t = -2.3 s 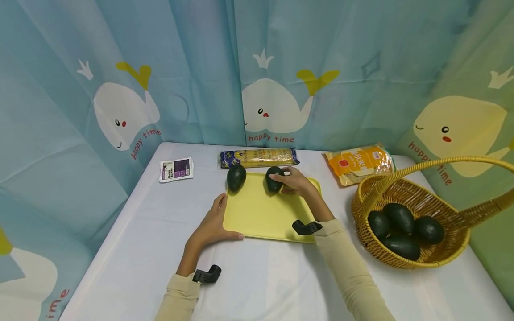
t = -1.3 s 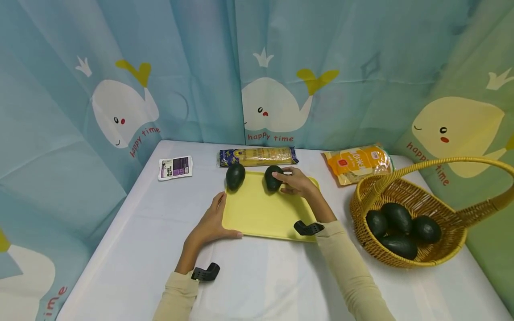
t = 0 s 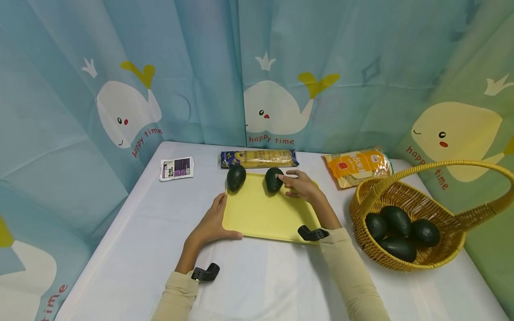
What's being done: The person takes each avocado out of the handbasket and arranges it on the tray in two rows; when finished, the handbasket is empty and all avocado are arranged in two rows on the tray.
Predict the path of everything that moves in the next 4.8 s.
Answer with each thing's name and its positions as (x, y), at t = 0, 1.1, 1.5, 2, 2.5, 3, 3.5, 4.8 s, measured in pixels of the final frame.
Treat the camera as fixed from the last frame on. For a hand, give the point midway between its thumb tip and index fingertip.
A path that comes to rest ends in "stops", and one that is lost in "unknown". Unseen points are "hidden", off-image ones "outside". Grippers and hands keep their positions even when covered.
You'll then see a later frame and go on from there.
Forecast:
right hand: (293, 173) (310, 175) (316, 183) (338, 196) (361, 213) (396, 214) (403, 203) (409, 205)

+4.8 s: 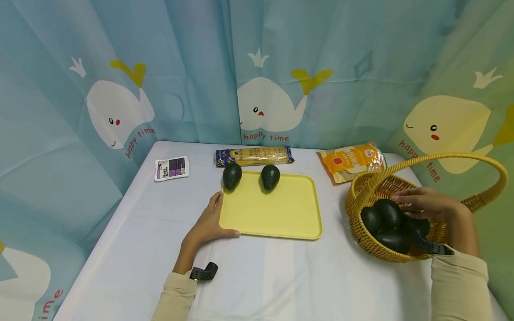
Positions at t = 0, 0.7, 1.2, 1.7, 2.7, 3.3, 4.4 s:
dark green avocado: (389, 213) (387, 214) (388, 214) (388, 213) (390, 206) (393, 204) (394, 202)
right hand: (402, 199) (394, 201) (391, 203) (391, 205) (398, 194) (401, 192) (405, 192)

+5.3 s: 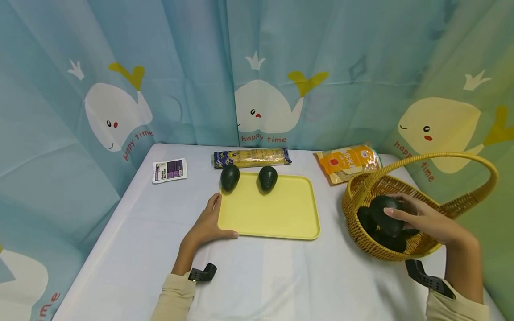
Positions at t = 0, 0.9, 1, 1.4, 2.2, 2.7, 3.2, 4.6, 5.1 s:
dark green avocado: (387, 215) (368, 228) (365, 230) (349, 231) (316, 209) (307, 193) (306, 188) (306, 182) (305, 181)
right hand: (398, 205) (377, 217) (372, 218) (356, 221) (325, 200) (316, 184) (315, 181) (315, 173) (317, 173)

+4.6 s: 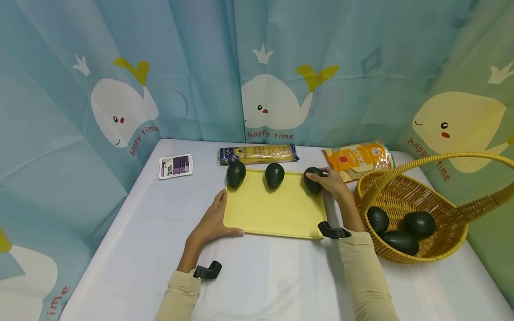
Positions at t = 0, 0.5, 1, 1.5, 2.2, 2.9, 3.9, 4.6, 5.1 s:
right hand: (324, 171) (325, 171) (326, 171) (329, 168) (338, 162) (335, 166) (352, 205) (385, 214) (401, 202)

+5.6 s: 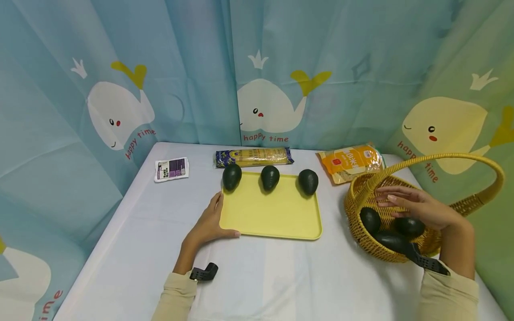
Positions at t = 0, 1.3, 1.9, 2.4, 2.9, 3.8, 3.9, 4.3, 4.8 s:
right hand: (394, 195) (384, 206) (381, 210) (380, 213) (380, 214) (377, 213) (377, 212) (378, 209) (380, 205)

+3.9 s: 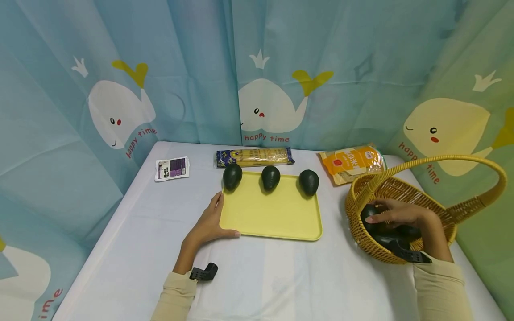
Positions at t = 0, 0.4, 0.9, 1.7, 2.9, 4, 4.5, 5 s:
dark green avocado: (372, 218) (372, 215) (373, 213) (375, 211) (381, 213) (375, 225) (358, 241) (331, 238)
right hand: (378, 213) (379, 210) (381, 206) (384, 204) (393, 204) (388, 216) (367, 231) (341, 229)

